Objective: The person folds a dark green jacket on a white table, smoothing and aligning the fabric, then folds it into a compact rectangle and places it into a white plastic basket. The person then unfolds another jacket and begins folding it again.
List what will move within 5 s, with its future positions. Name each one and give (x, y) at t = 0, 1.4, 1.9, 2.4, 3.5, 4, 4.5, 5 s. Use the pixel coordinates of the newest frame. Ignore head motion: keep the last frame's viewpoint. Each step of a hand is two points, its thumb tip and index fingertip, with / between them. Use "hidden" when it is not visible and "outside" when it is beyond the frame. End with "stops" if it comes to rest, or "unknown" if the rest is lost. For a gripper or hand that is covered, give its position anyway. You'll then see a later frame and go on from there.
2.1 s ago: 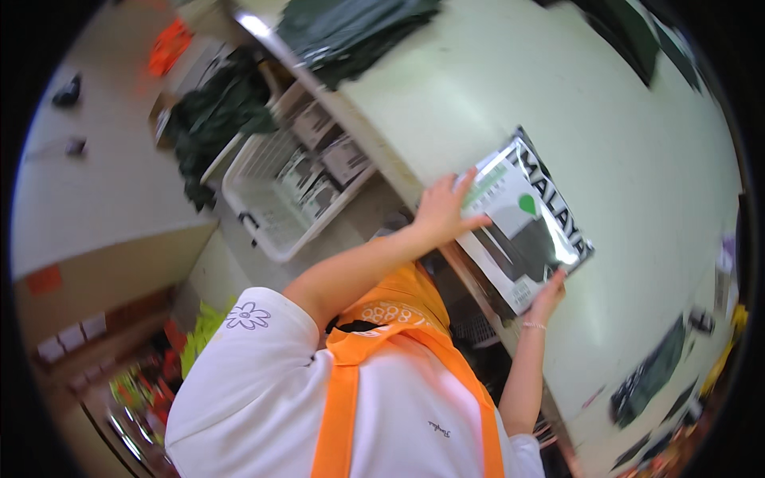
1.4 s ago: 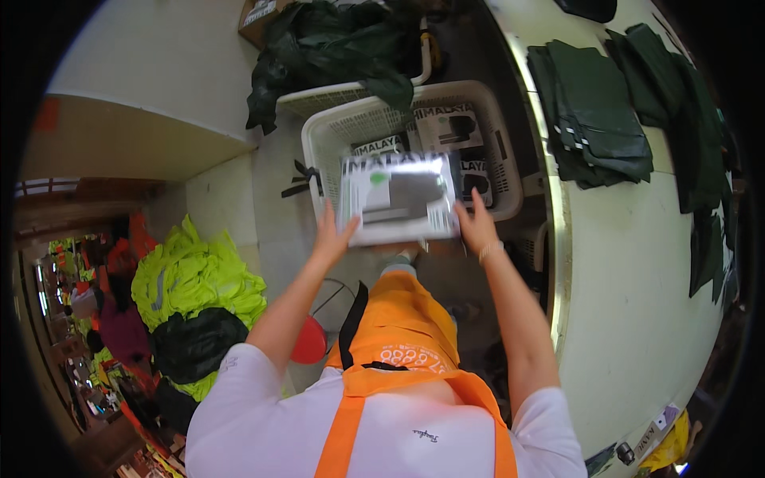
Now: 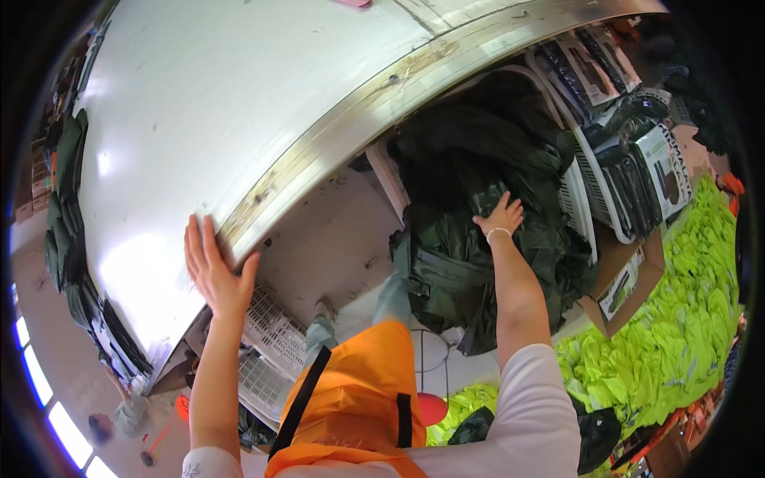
dark green hooded jacket: (478, 257) (353, 393) (197, 342) (172, 346) (249, 424) (239, 402) (162, 432) (152, 198)
left hand: (252, 252)/(206, 218) outside (174, 429)/(160, 407) (81, 379)/(76, 358) (207, 439)/(184, 413) (135, 450)/(132, 442) unknown
right hand: (480, 218)/(505, 195) outside/(262, 450) unknown

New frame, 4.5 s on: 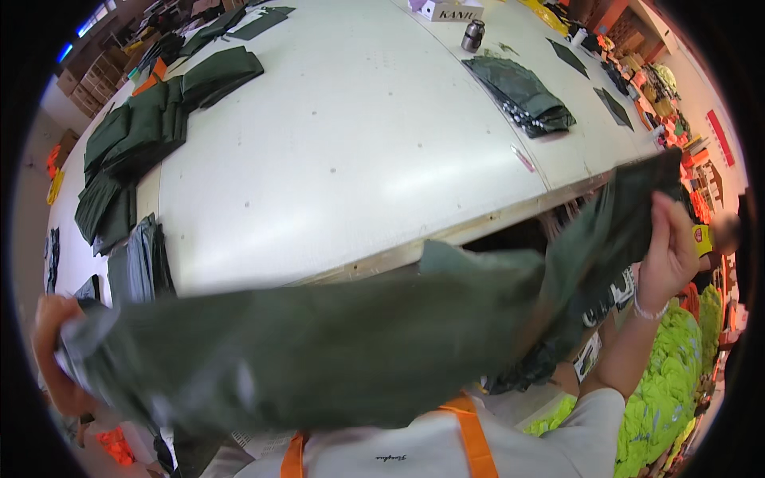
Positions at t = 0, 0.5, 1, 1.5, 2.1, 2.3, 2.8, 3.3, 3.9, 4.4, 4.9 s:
dark green hooded jacket: (347, 347) (350, 159) (350, 162) (347, 182) (348, 174) (337, 173) (347, 154) (337, 167) (334, 171) (336, 187) (338, 175)
left hand: (68, 328)/(49, 307) (257, 108)/(233, 120) (278, 136)/(266, 145) (336, 168)/(336, 171) (347, 164)/(353, 163) (346, 166)/(350, 168) (348, 135)/(351, 136) (334, 157)/(319, 133) (256, 164)/(251, 151) (352, 181)/(347, 171) (359, 189)/(357, 181)
right hand: (659, 201)/(659, 189) (400, 68)/(398, 68) (405, 97)/(406, 96) (385, 154)/(384, 159) (382, 140)/(386, 143) (399, 149)/(406, 142) (338, 178)/(337, 183) (410, 143)/(405, 129) (413, 131)/(412, 126) (401, 109)/(405, 115) (404, 103)/(407, 99)

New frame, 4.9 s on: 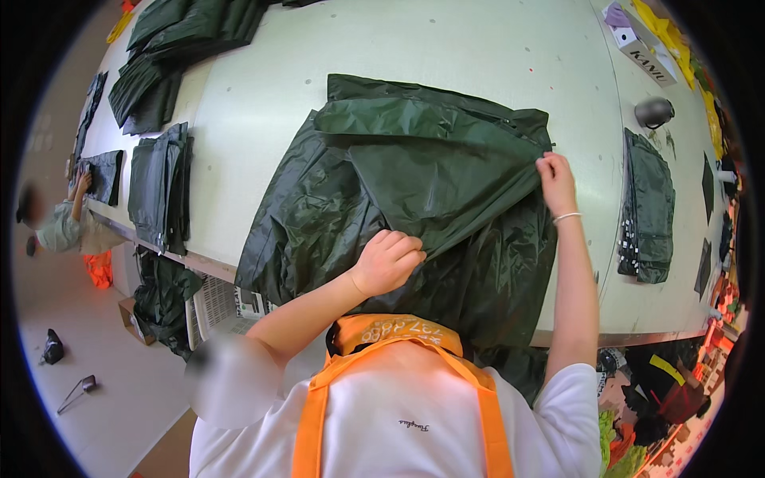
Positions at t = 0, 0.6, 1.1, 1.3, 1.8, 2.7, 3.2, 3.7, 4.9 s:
left hand: (417, 259)/(419, 255) (364, 155)/(350, 129) (348, 129)/(342, 121) (425, 162)/(434, 140) (441, 175)/(437, 158) (429, 208)/(435, 194) (425, 201)/(429, 188) (442, 205)/(439, 198) (420, 170)/(421, 165)
right hand: (539, 162)/(545, 157) (428, 237)/(430, 217) (498, 160)/(506, 137) (440, 188)/(433, 166) (436, 257)/(424, 217) unknown

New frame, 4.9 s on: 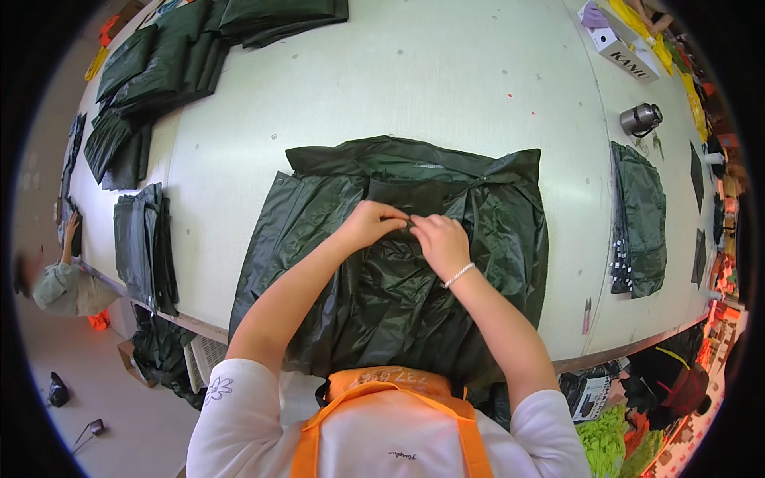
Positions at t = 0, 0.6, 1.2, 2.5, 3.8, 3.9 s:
dark green hooded jacket: (394, 261) (397, 256) (404, 255) (408, 256) (416, 259) (416, 260)
left hand: (400, 225)/(402, 218) (407, 197)/(406, 183) (394, 147)/(393, 141) (467, 190)/(459, 171) (309, 196)/(283, 196) (310, 202)/(287, 204)
right hand: (413, 235)/(416, 219) (419, 191)/(422, 188) (424, 173)/(426, 172) (487, 173)/(488, 165) (585, 287)/(597, 280) (581, 301)/(591, 295)

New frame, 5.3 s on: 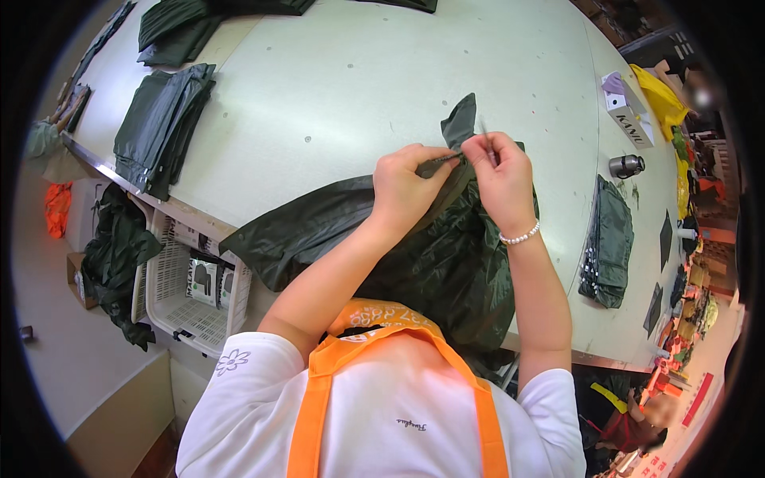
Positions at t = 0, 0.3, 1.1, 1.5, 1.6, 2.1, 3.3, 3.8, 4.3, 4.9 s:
dark green hooded jacket: (424, 251) (427, 249) (430, 251) (429, 251) (428, 253) (427, 254) (421, 217) (462, 222) stops
pink thread snips: (489, 148) (494, 175) (503, 182) (507, 162) (499, 167) (495, 178) (538, 176) (594, 189) stops
left hand: (446, 162)/(445, 151) (447, 158)/(446, 150) (455, 173)/(459, 162) (459, 177)/(462, 167) (457, 175)/(461, 166) (456, 173)/(461, 164) (518, 193)/(533, 172) (562, 178)/(554, 168) (569, 167)/(565, 161) (569, 172)/(569, 166)
right hand: (470, 144)/(475, 149) (489, 173)/(496, 163) (477, 176)/(483, 158) (482, 162)/(483, 165) (490, 166)/(493, 161) (483, 178)/(495, 171) (520, 174)/(521, 173) (570, 179)/(565, 180) (586, 187)/(575, 185) (579, 184)/(575, 188)

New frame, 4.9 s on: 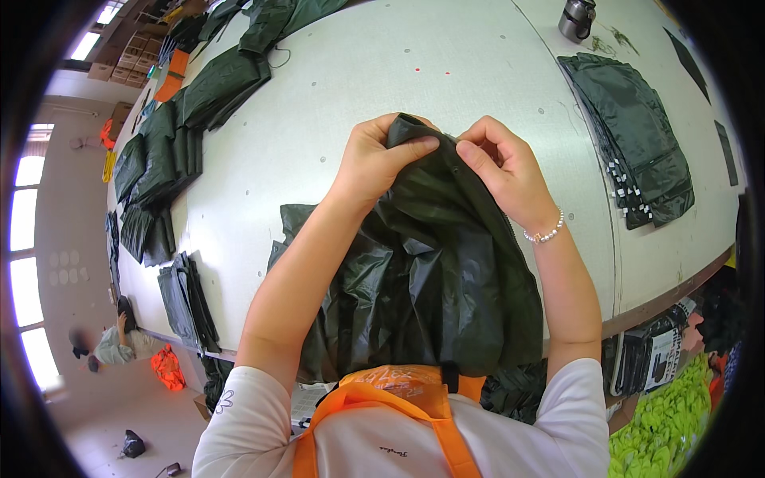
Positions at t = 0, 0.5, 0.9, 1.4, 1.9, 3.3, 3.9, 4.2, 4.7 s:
dark green hooded jacket: (412, 263) (413, 260) (413, 260) (408, 268) (389, 323) outside (368, 278) (371, 241) (371, 241)
pink thread snips: (480, 147) (547, 167) (605, 235) stops
left hand: (433, 144)/(432, 134) (402, 152)/(377, 111) (422, 273)/(401, 244) (415, 283)/(386, 257) (411, 323)/(412, 305) outside (277, 249)/(238, 231) (323, 273)/(300, 253) unknown
right hand: (459, 148)/(465, 153) (539, 168)/(545, 169) (616, 211)/(636, 201) (618, 195)/(634, 184) (472, 314)/(464, 301) unknown

